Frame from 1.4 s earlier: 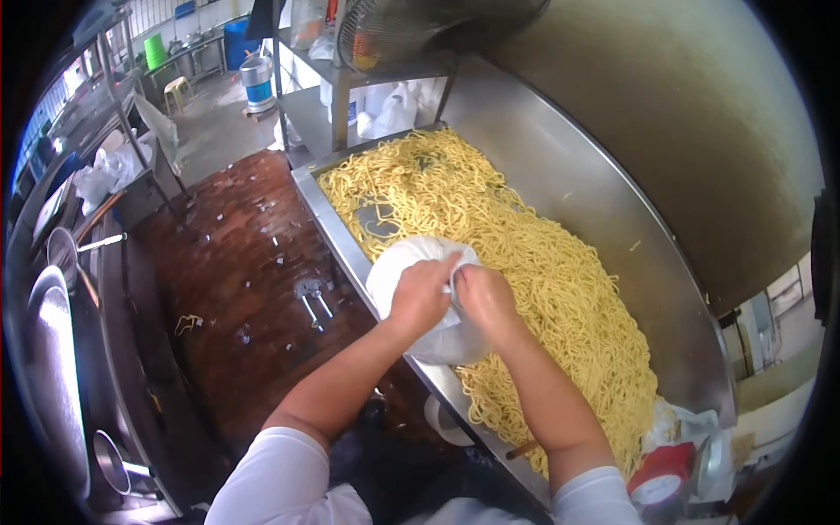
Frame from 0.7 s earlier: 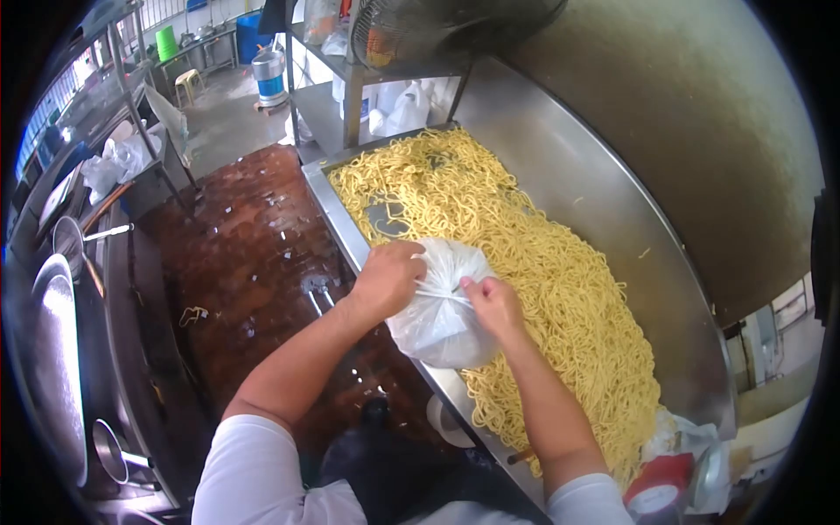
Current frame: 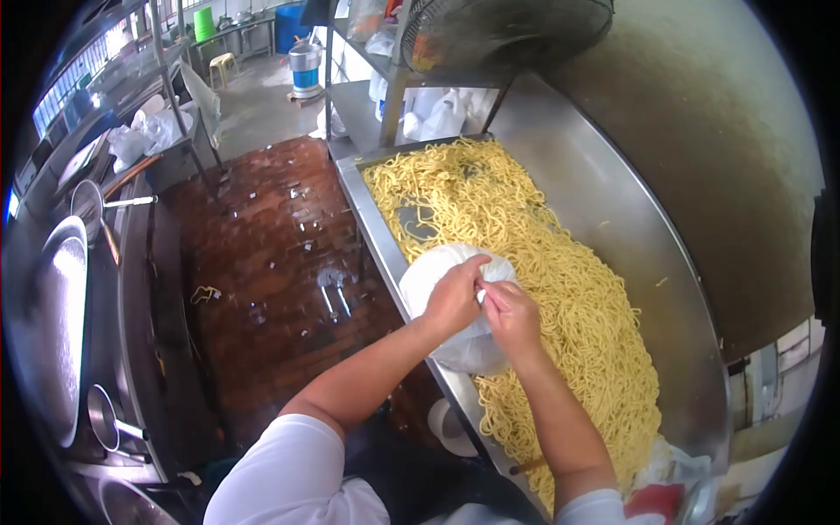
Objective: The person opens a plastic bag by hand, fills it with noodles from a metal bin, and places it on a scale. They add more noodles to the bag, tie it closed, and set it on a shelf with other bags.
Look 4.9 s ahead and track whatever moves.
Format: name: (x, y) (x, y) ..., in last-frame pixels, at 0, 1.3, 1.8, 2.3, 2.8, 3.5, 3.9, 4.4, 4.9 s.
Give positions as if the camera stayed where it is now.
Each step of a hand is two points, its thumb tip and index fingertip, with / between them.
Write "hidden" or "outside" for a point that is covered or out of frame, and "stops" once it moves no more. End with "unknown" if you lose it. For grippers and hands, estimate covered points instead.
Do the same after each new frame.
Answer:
filled, knotted white plastic bag: (459, 307) (455, 308) (463, 314) (409, 439) hidden hidden hidden hidden hidden
left hand: (479, 291)/(488, 264) (405, 305)/(392, 273) (356, 499)/(343, 481) outside unknown
right hand: (485, 294)/(484, 283) (473, 302)/(487, 296) (474, 289)/(485, 279) (442, 401)/(437, 378) unknown

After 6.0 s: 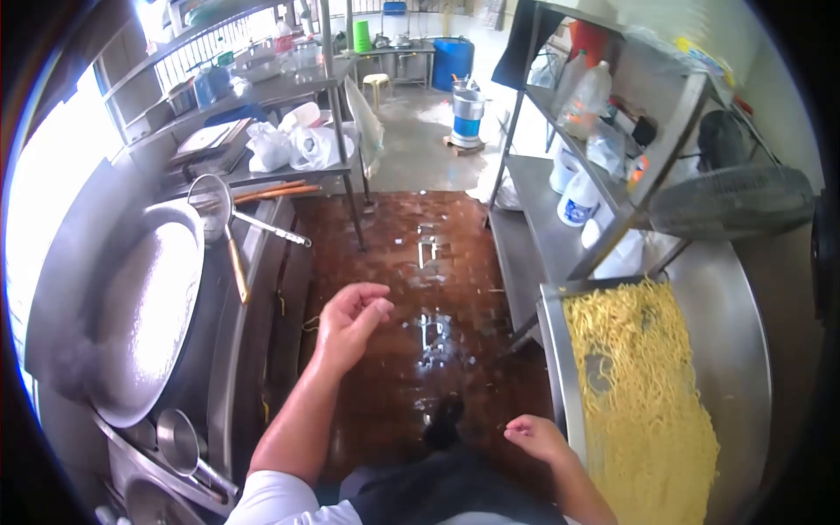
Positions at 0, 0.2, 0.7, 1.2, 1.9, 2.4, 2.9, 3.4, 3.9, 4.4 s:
white plastic bag with open handles: (319, 147) (319, 147) (319, 147) (299, 126) (430, 182) (510, 247) (496, 218) (460, 230) (456, 225) (494, 272)
left hand: (377, 300)/(380, 289) (327, 199)/(331, 195) (295, 131)/(283, 141) (270, 126)/(272, 127) (452, 218)/(459, 190) (454, 232)/(459, 228) (449, 203)/(448, 218) (443, 194)/(456, 197) (434, 215)/(444, 209) (452, 323)/(480, 312)
right hand: (506, 430)/(511, 425) (494, 371)/(497, 367) (470, 222)/(477, 225) (443, 200)/(452, 204) (452, 194)/(455, 186) (556, 162)/(550, 169) (543, 183)/(536, 180) (453, 320)/(447, 317) (543, 250)/(543, 254) (540, 243)/(529, 236)

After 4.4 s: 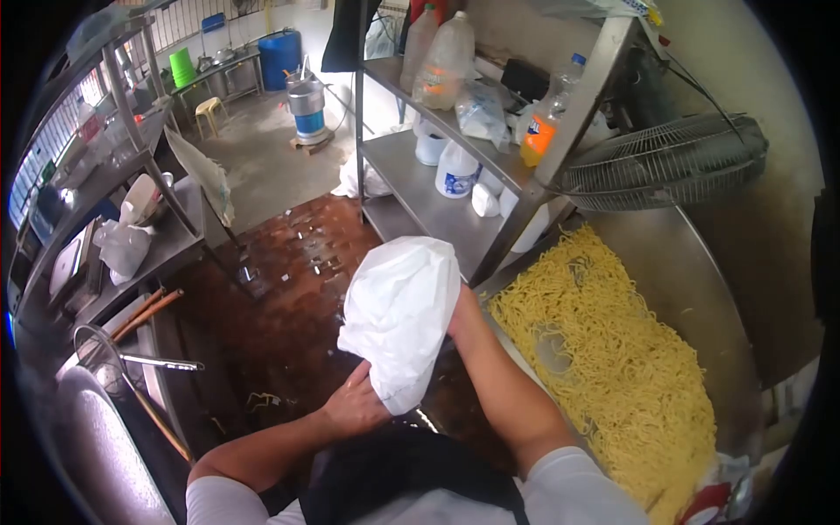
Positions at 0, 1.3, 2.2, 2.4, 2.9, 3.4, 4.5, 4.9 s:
white plastic bag with open handles: (400, 315) (348, 329) (375, 368) (393, 344) (412, 349) (399, 365) (524, 432) (551, 461)
left hand: (387, 412)/(411, 390) (258, 319)/(265, 314) (401, 455)/(411, 450) (345, 383)/(343, 383) (321, 378)/(314, 362) (366, 401)/(347, 352) (489, 395)/(505, 372) (525, 463)/(529, 459)
right hand: (439, 266)/(423, 261) (460, 329)/(455, 321) (415, 331)/(421, 321) (462, 321)/(460, 312) (477, 355)/(479, 336) (453, 373)/(439, 373) (593, 455)/(580, 447) (597, 463)/(597, 453)

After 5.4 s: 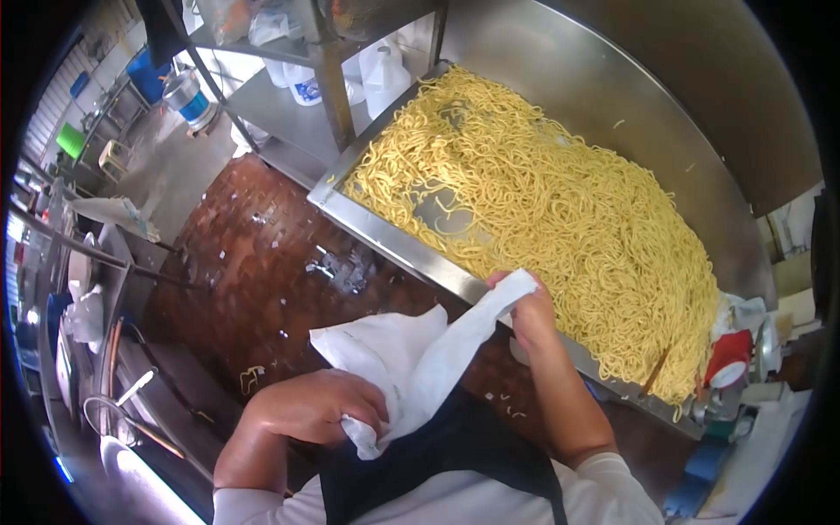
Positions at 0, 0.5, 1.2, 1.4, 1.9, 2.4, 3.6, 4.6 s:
white plastic bag with open handles: (409, 361) (398, 311) (587, 289) (589, 342) (568, 319) (551, 279) (524, 288) (516, 286)
bunch of yellow noodles: (509, 190) (509, 190) (509, 190) (509, 190) (523, 186) (525, 168) (532, 207) (462, 191)
left hand: (357, 435)/(379, 435) (312, 279)/(333, 268) (528, 260)/(542, 273) (527, 280)/(540, 293) (498, 263)/(521, 272) (483, 201)/(497, 202) (472, 224)/(478, 230) (458, 223)/(465, 223)
right hand: (500, 284)/(499, 276) (525, 271)/(527, 251) (684, 172)/(682, 168) (629, 203)/(629, 192) (531, 209)/(533, 171) (536, 214)/(526, 207) (556, 189)/(548, 180) (471, 187)/(459, 171)

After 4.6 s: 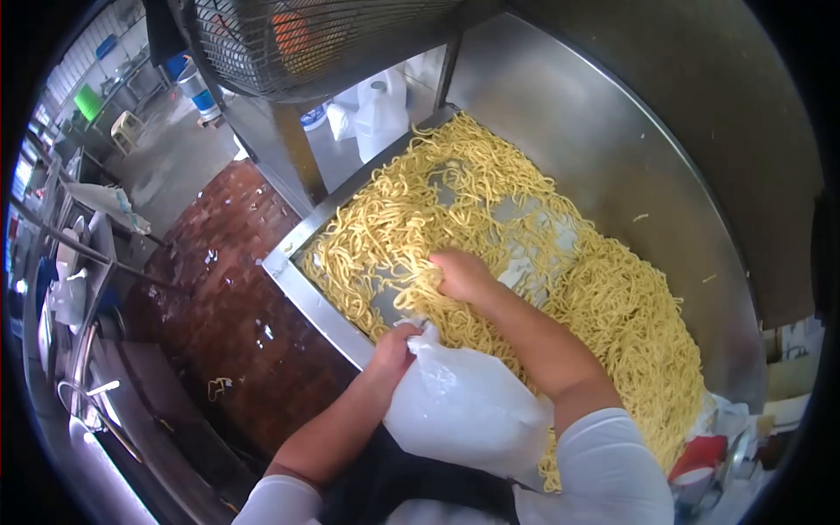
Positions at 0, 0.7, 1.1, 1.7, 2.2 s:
bunch of yellow noodles: (433, 282) (418, 271) (400, 214) (427, 255) (459, 299)
left hand: (417, 326)/(428, 324) (434, 332)/(434, 327) (430, 332)/(431, 326) (432, 334)/(433, 329) (422, 331)/(429, 331)
right hand: (444, 280)/(434, 259) (412, 249)/(399, 239) (408, 206)/(405, 195) (448, 247)/(444, 231) (472, 338)/(479, 335)

